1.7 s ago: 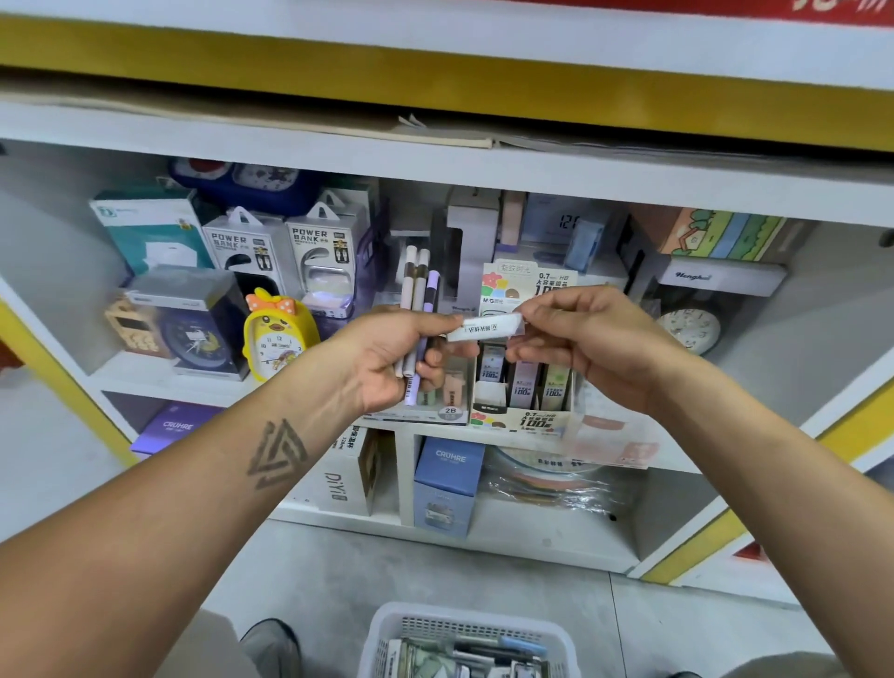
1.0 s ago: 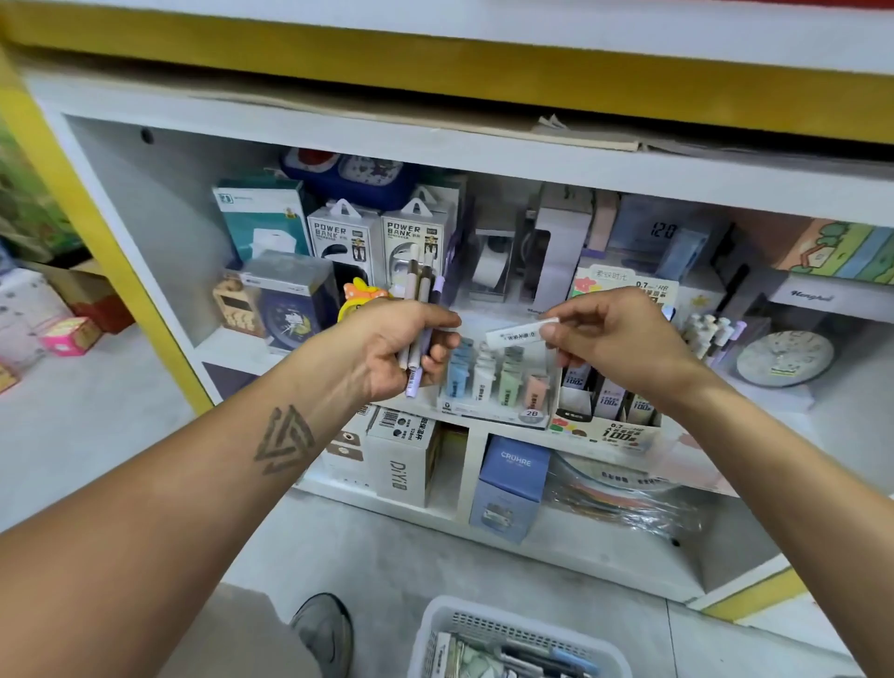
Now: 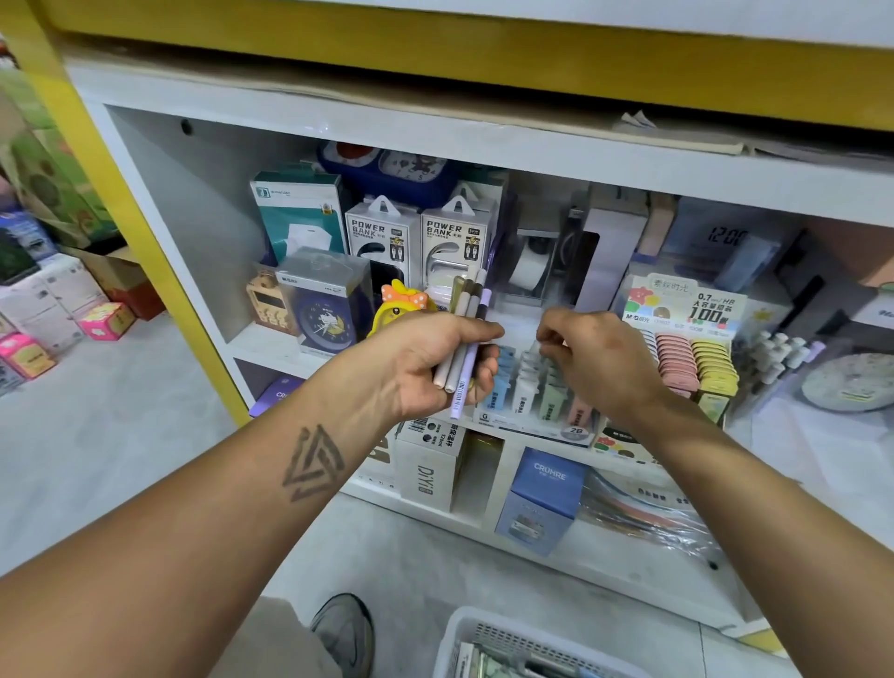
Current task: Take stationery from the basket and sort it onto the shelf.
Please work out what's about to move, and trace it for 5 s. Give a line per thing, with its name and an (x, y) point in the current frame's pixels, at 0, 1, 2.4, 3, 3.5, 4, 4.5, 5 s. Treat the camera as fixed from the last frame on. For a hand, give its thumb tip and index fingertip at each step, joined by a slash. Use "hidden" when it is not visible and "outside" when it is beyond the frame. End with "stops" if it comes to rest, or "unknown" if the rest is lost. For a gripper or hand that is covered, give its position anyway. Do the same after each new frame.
purple mechanical pencil: (471, 355) (811, 387) hidden hidden hidden hidden (812, 387) (812, 387)
yellow-capped pencil lead case: hidden (648, 366) (714, 382) (682, 351) (716, 375) (709, 417) stops
beige mechanical pencil: (464, 343) (650, 359) (706, 372) (638, 303) (682, 330) (676, 373) (807, 379) (835, 391)
pale pink mechanical pencil: (453, 343) (637, 357) (692, 372) (618, 301) (644, 324) (648, 374) (674, 374) (729, 387)
left hand: (503, 341)/(505, 340) (702, 350)/(717, 370) (750, 353)/(762, 362) (690, 352)/(656, 329) (698, 356)/(679, 353) (704, 349)/(713, 365) (729, 359)/(737, 372) (747, 376)/(773, 390)
right hand: (547, 342)/(542, 340) (881, 313)/(883, 303) (784, 339)/(773, 348) (750, 399)/(727, 380) (758, 351)/(776, 328) (760, 356)/(746, 344) (874, 311)/(868, 294) (883, 358)/outside

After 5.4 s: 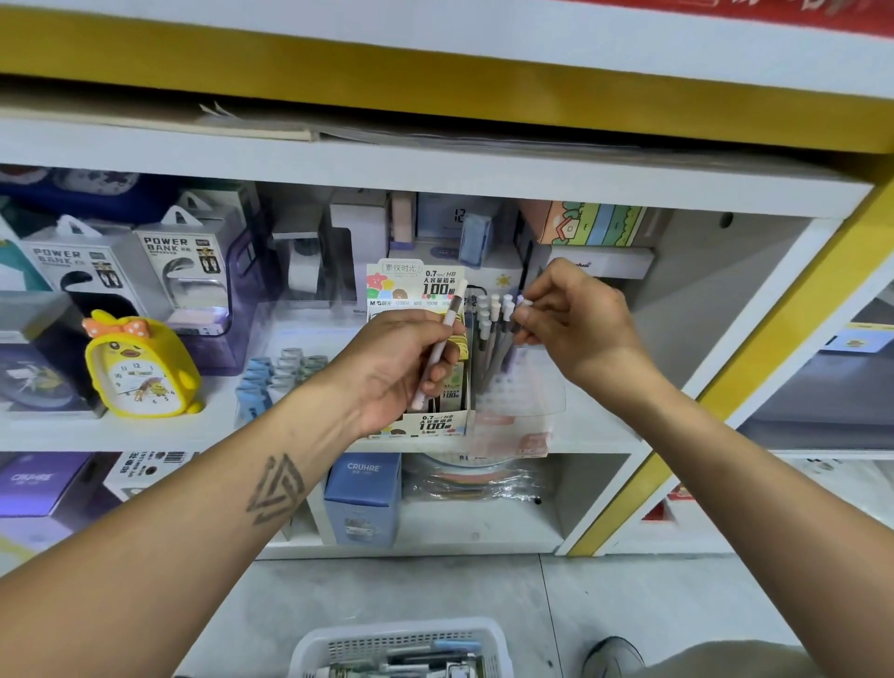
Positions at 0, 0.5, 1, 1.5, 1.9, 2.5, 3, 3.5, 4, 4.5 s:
pale pink mechanical pencil: (437, 350) (446, 349) (521, 328) (504, 349) (497, 352) hidden hidden hidden hidden hidden
lavender pencil lead case: hidden hidden hidden hidden hidden outside outside outside (450, 676) outside
left hand: (449, 336)/(464, 334) (455, 343)/(465, 337) (499, 369)/(482, 355) (492, 423)/(484, 393) (495, 417)/(484, 393) (421, 575)/(418, 551) outside outside outside outside
right hand: (522, 312)/(528, 305) (491, 316)/(484, 302) (553, 267)/(564, 257) (517, 314)/(524, 309) (510, 324)/(500, 320) (470, 459)/(453, 470) outside outside/(478, 658) outside outside

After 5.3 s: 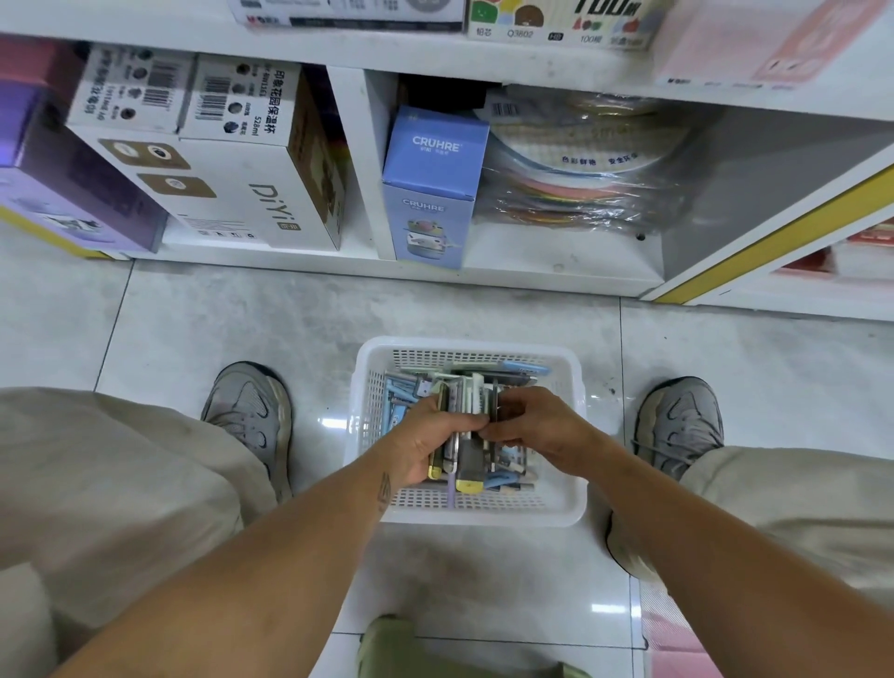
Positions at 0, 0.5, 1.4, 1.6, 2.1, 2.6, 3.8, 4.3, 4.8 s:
lavender pencil lead case: (492, 412) (503, 412) hidden hidden outside outside hidden outside outside
yellow-capped pencil lead case: (471, 459) (468, 459) (593, 46) outside outside outside outside outside outside
purple mechanical pencil: (453, 468) (458, 425) (504, 60) outside outside outside outside outside outside
bunch of lead cases and erasers: (450, 426) (456, 421) outside outside outside outside outside outside outside
left hand: (492, 425)/(478, 408) (507, 430)/(503, 407) outside outside outside outside outside outside outside
right hand: (487, 440)/(478, 416) (489, 442)/(476, 397) unknown

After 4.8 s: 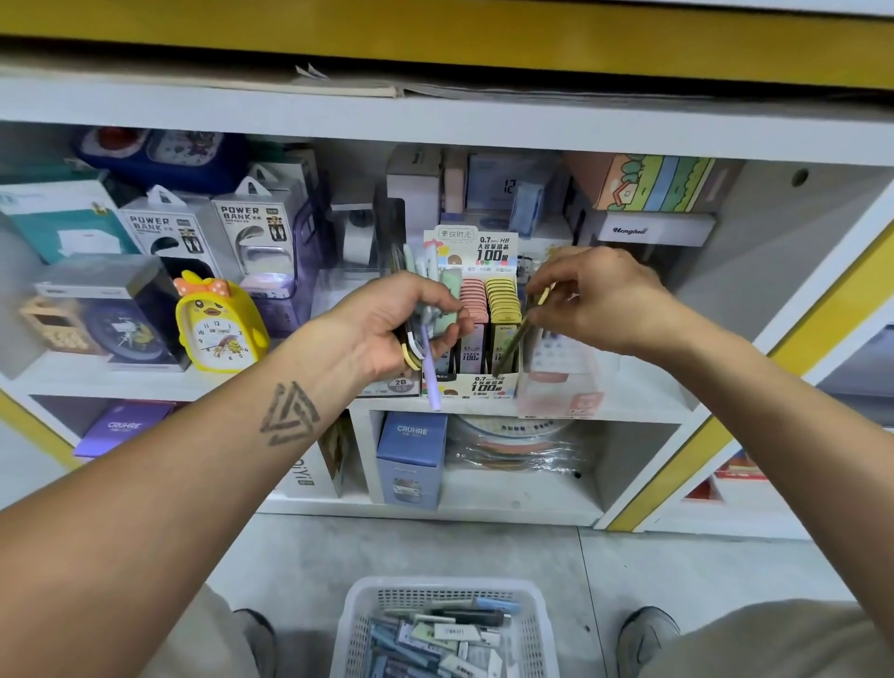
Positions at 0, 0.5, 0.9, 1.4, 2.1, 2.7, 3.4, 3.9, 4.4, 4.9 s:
yellow-capped pencil lead case: (521, 333) (506, 344) stops
purple mechanical pencil: (427, 356) (438, 361) (434, 340) (474, 335) (609, 290) (584, 321) (580, 308) (570, 307) hidden hidden
green eraser: (447, 301) (449, 301) (429, 288) (388, 266) (522, 303) (531, 310) (526, 314) (527, 314) (502, 315) (441, 297)
bunch of lead cases and erasers: (415, 322) (421, 320) (401, 297) (362, 271) (485, 325) (492, 334) (486, 338) (487, 334) (453, 324) (318, 303)
left hand: (459, 318)/(455, 308) (466, 311)/(469, 304) (446, 286)/(445, 275) (403, 252)/(399, 245) (530, 330)/(531, 325) (536, 338)/(541, 332) (531, 339)/(535, 335) (533, 341)/(532, 330) (506, 340)/(513, 314) (358, 300)/(358, 293)
right hand: (529, 307)/(529, 296) (519, 319)/(515, 323) (442, 352)/(463, 339) (518, 374)/(491, 357) (603, 332)/(599, 260) (589, 306)/(594, 296) (593, 267)/(582, 279) (581, 278)/(575, 273) (508, 293)/(511, 291) (460, 283)/(455, 271)

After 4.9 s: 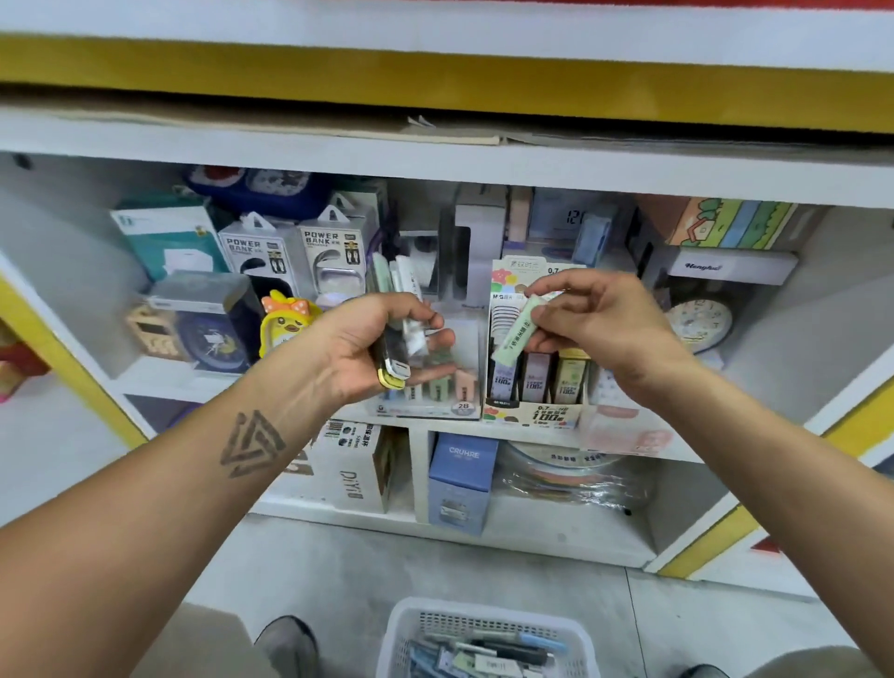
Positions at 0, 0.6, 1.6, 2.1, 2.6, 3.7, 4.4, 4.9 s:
green eraser: (518, 330) (441, 317) (420, 347) hidden hidden hidden hidden hidden
white eraser: hidden hidden (381, 318) (541, 277) (586, 324) (464, 331) (428, 307) (414, 330)
white eraser: hidden hidden (363, 347) (468, 332) (503, 328) (372, 321) (361, 333) (351, 336)
bunch of lead cases and erasers: (395, 328) (337, 352) (339, 356) (441, 345) (471, 344) (342, 345) (336, 355) (324, 359)
left hand: (433, 327)/(433, 320) (373, 343)/(375, 336) (395, 360)/(399, 353) (478, 345)/(490, 332) (509, 340)/(511, 334) (381, 334)/(389, 331) (369, 342)/(371, 331) (355, 346)/(360, 333)
right hand: (531, 315)/(527, 303) (468, 293)/(464, 291) (421, 310)/(415, 318) (540, 282)/(530, 283) (615, 316)/(608, 307) (491, 316)/(483, 303) (443, 297)/(439, 289) (424, 321)/(415, 321)

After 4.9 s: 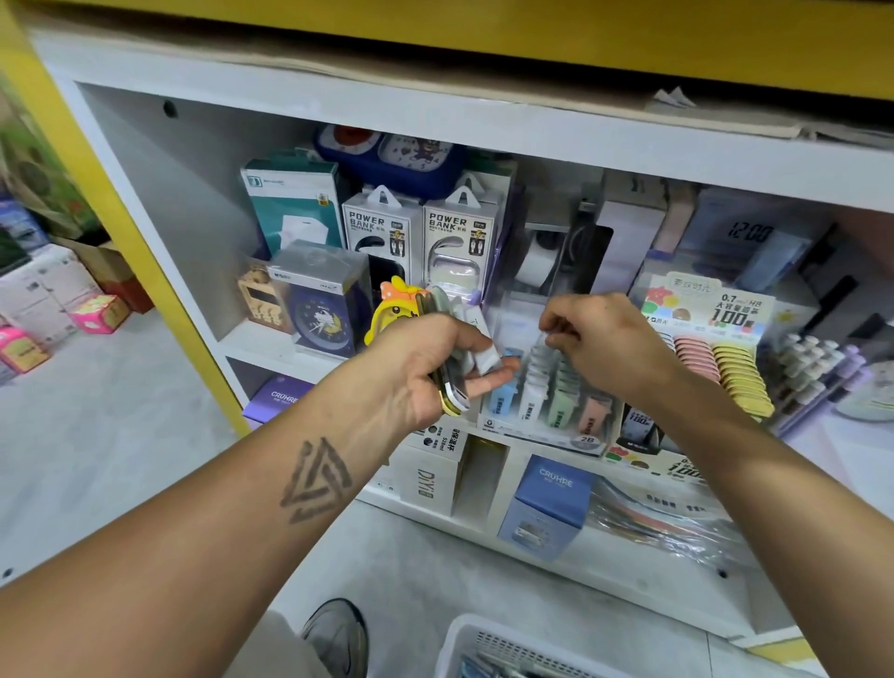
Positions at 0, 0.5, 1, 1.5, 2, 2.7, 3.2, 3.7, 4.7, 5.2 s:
white eraser: (481, 343) (527, 333) (575, 308) (555, 323) (543, 341) hidden hidden hidden hidden hidden
white eraser: hidden hidden hidden hidden hidden (549, 348) (563, 302) (548, 328) hidden hidden
green eraser: hidden hidden hidden hidden hidden (532, 322) (478, 308) (481, 340) (512, 343) (575, 335)
bunch of lead cases and erasers: (447, 363) (476, 359) (465, 351) (455, 359) (458, 360) (508, 377) (470, 365) (461, 363) (472, 372) (507, 381)
left hand: (487, 357)/(488, 340) (525, 357)/(532, 344) (503, 326)/(500, 324) (493, 336)/(489, 331) (499, 340)/(492, 336) (576, 365)/(583, 359) (528, 330)/(512, 336) (489, 325)/(501, 331) (524, 335)/(522, 341) (550, 347)/(569, 360)
right hand: (555, 334)/(545, 332) (527, 316)/(525, 330) (579, 299)/(569, 283) (574, 319)/(557, 299) (574, 335)/(548, 323) (568, 318)/(558, 317) (594, 285)/(591, 281) (562, 313)/(558, 315) (535, 292)/(523, 304) (601, 312)/(598, 308)

